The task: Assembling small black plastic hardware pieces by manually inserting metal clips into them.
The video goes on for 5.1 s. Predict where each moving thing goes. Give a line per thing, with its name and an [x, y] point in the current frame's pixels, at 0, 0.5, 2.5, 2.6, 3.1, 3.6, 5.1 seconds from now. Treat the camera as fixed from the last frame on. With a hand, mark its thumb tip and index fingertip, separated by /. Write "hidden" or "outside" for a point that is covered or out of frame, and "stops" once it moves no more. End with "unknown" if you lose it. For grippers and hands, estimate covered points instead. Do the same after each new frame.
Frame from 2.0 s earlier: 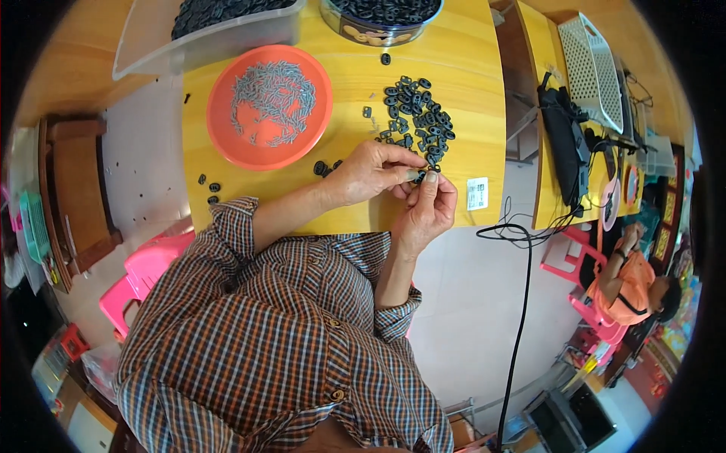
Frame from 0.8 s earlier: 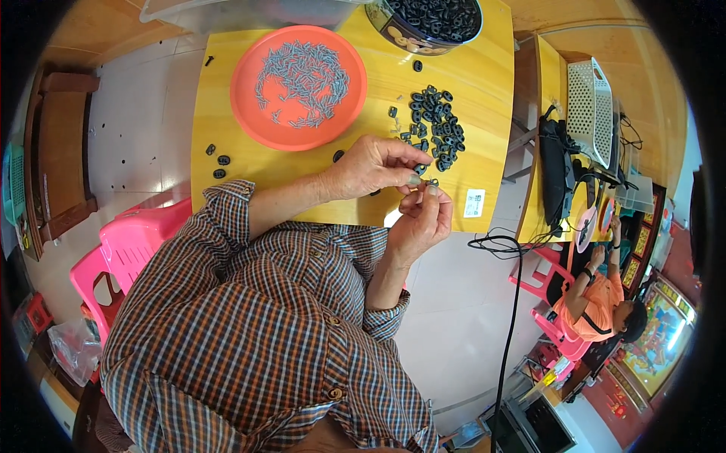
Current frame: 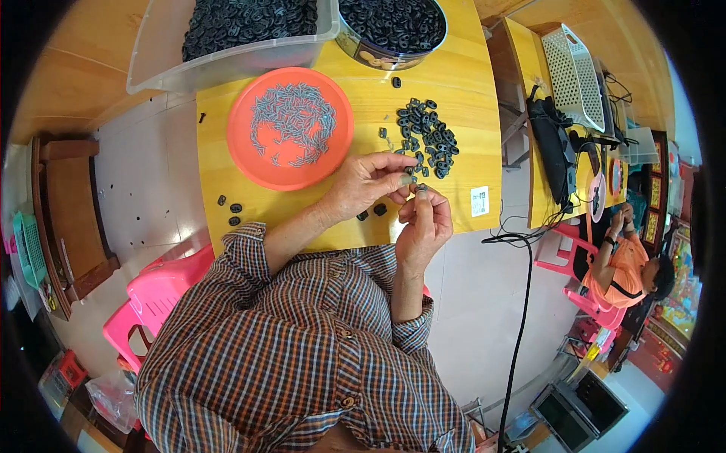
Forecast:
black oval plastic frame: [410, 170] [411, 175] [408, 183] [408, 183] [408, 185] [408, 189] [398, 191]
small black plastic insert: [422, 187] [421, 185] [414, 188] [413, 187] [410, 187] [409, 191] [398, 191]
left hand: [404, 173]/[412, 164] [402, 182]/[415, 166] [402, 190]/[413, 176] [401, 189]/[413, 177] [401, 190]/[414, 178] [398, 195]/[413, 184] [394, 197]/[402, 190]

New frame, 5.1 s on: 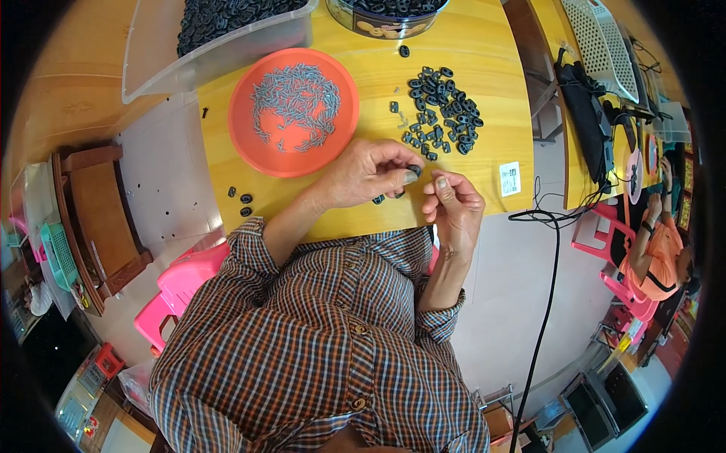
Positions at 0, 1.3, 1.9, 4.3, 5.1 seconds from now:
black oval plastic frame: [414, 171] [391, 192] stops
small black plastic insert: [414, 171] [391, 192] stops
small black plastic insert: [432, 156] [436, 161] [417, 170] [425, 163] [425, 163]
left hand: [410, 177]/[419, 169] [387, 181]/[390, 173] [410, 170]/[410, 171] [393, 123]/[392, 117] [404, 126]/[405, 120]
right hand: [442, 178]/[434, 174] [440, 166]/[442, 168] [423, 175]/[421, 174] [429, 167]/[427, 170] [429, 167]/[427, 170]

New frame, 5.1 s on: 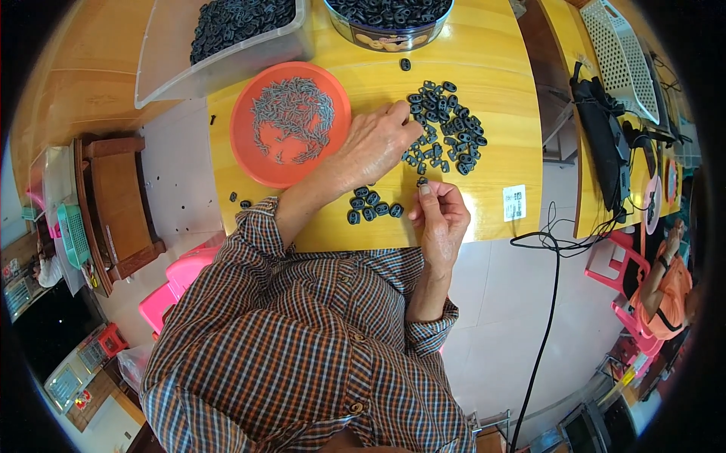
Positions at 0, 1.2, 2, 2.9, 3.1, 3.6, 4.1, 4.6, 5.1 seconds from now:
small black plastic insert: [422, 181] [442, 180] [441, 183] [433, 183] [430, 184] stops
left hand: [402, 142]/[405, 136] [431, 189]/[433, 193] [423, 178]/[429, 178] [417, 178]/[422, 177] [417, 179]/[421, 178] [418, 176]/[421, 177] [420, 175]/[424, 176] [419, 176]/[421, 178] [420, 178]/[420, 181]
right hand: [426, 186]/[424, 189] [440, 188]/[444, 183] [446, 191]/[442, 189] [437, 190]/[433, 192] [434, 191]/[431, 195] stops

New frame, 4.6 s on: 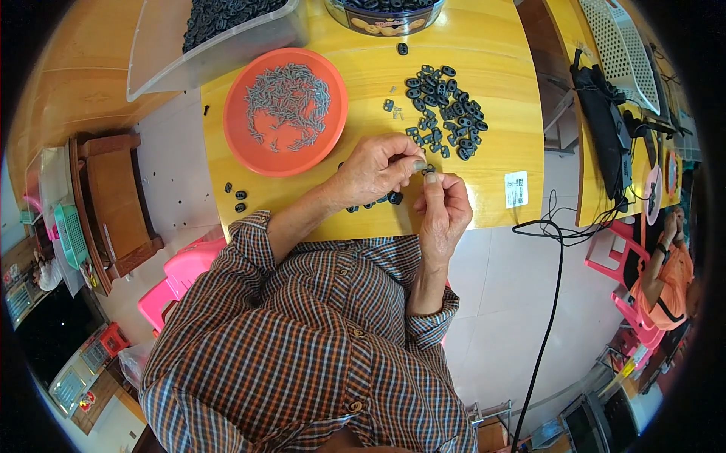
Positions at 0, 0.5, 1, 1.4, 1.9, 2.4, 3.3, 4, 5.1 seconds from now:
small black plastic insert: [429, 169] [427, 171] [468, 177] [472, 178] [467, 174] [470, 174] [465, 176] [446, 172] [439, 170]
black oval plastic frame: hidden hidden hidden hidden hidden hidden [438, 147] [427, 156] hidden
small metal clip: [427, 168] [426, 170] [468, 177] [472, 177] [467, 173] [470, 173] [465, 174] [445, 171] [439, 168]
left hand: [418, 161]/[420, 164] [419, 163]/[420, 166] [452, 156]/[462, 151] [448, 156]/[449, 149] [432, 145]/[441, 138] [444, 132]/[450, 127] [431, 152]/[448, 140] [418, 167]/[434, 147] [420, 162]/[428, 154]
right hand: [434, 176]/[429, 182] [433, 176]/[428, 182] [470, 184]/[464, 191] [476, 184]/[468, 192] [471, 180]/[465, 187] [474, 179]/[466, 188] [472, 182]/[464, 186] [453, 180]/[445, 183] [445, 177]/[440, 181]

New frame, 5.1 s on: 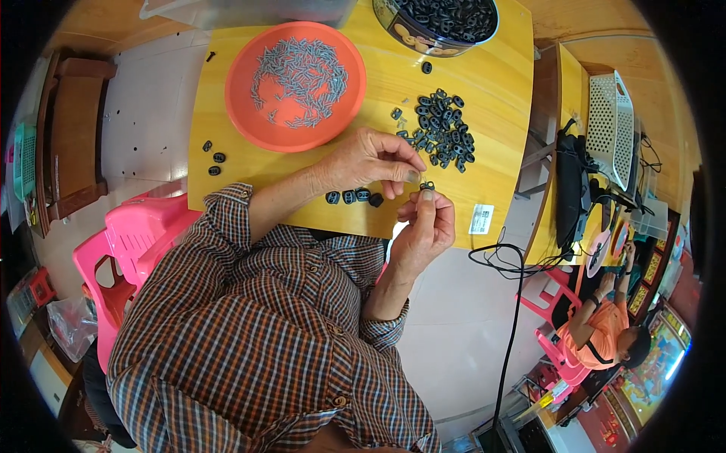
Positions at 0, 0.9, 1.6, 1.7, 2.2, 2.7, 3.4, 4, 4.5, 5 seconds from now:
small black plastic insert: [427, 186] [424, 181] [422, 180] [422, 180] [419, 179] [415, 183] [411, 190] [377, 200] stops
black oval plastic frame: hidden [419, 168] [418, 173] [417, 173] [417, 176] [414, 181] [412, 189] [377, 200] stops
left hand: [413, 174]/[420, 169] [411, 172]/[427, 161] [409, 177]/[423, 169] [408, 177]/[422, 169] [404, 181]/[422, 171] [403, 183]/[421, 175] [401, 191]/[417, 186] [365, 199]/[376, 189] [369, 193]/[375, 182] [401, 176]/[402, 174]
right hand: [431, 194]/[424, 196] [430, 189]/[420, 193] [426, 187]/[416, 193] [425, 188]/[416, 193] [425, 189]/[420, 191] [420, 193]/[415, 195] [414, 196]/[410, 197] [423, 179]/[429, 173] [421, 175]/[426, 173] [421, 185]/[416, 184]

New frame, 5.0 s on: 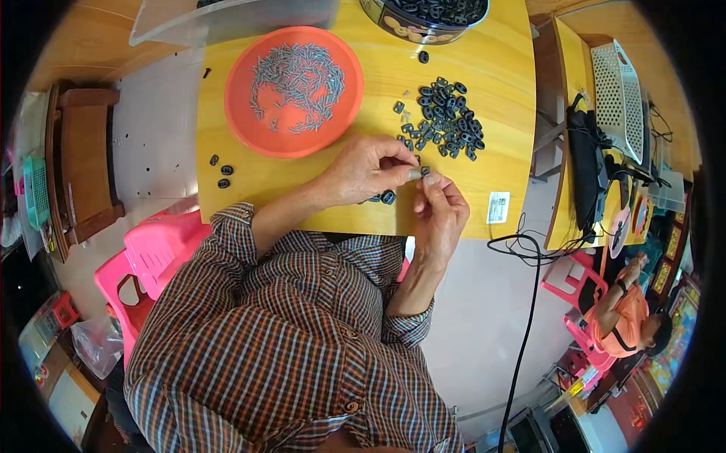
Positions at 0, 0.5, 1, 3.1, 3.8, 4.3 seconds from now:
small black plastic insert: [425, 171] [413, 173] [418, 174] [421, 175] [442, 172] [445, 173]
left hand: [410, 171]/[411, 168] [406, 173]/[407, 171] [406, 170]/[410, 173] [394, 123]/[396, 118] [418, 179]/[420, 176] [427, 190]/[430, 182]
right hand: [432, 178]/[426, 177] [418, 179]/[413, 182] [426, 181]/[415, 186] [423, 179]/[416, 183] [441, 178]/[441, 175] [448, 182]/[443, 180]

